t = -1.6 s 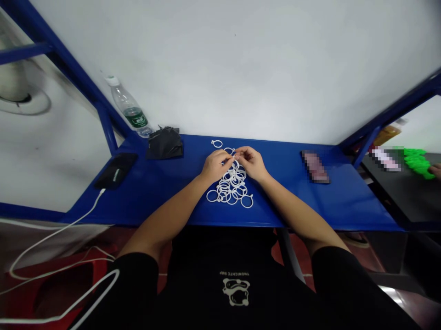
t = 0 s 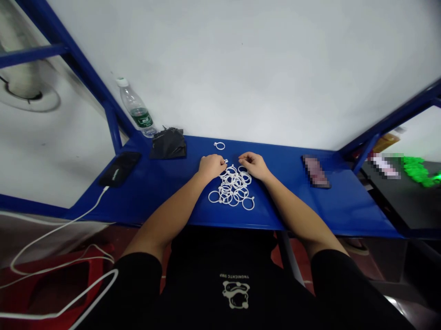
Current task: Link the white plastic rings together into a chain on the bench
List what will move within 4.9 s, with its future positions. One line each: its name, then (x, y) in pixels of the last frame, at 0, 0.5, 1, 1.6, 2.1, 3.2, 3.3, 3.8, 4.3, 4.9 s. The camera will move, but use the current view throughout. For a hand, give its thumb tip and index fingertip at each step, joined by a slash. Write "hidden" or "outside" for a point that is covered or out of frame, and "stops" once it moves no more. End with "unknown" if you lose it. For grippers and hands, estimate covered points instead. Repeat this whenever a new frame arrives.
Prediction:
white plastic ring: (220, 146) (220, 146) (220, 146) (220, 146) (222, 156) hidden hidden hidden hidden hidden
white plastic ring: (225, 162) (234, 160) (234, 166) hidden hidden hidden hidden hidden hidden hidden
left hand: (227, 164)/(223, 167) (236, 165)/(233, 165) (235, 161)/(234, 164) (228, 155)/(230, 151) (226, 159)/(223, 157) (235, 162)/(235, 165) (236, 163)/(235, 166) (239, 174)/(239, 163) (234, 162)/(235, 164) (233, 159)/(234, 161)
right hand: (239, 160)/(239, 160) (238, 160)/(237, 160) (238, 161)/(237, 163) (242, 163)/(242, 165) (241, 160)/(241, 163) (239, 163)/(237, 165) (239, 164)/(238, 166) (234, 168)/(229, 160) (237, 158)/(233, 157) (237, 166)/(236, 167)

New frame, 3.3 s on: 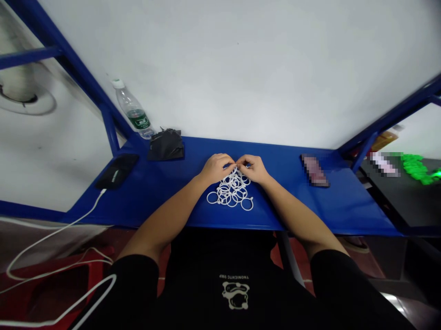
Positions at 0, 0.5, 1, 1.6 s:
left hand: (234, 164)/(233, 166) (237, 174)/(237, 163) (232, 162)/(233, 164) (231, 160)/(232, 162)
right hand: (237, 164)/(236, 166) (232, 169)/(227, 161) (235, 158)/(232, 157) (236, 167)/(235, 167)

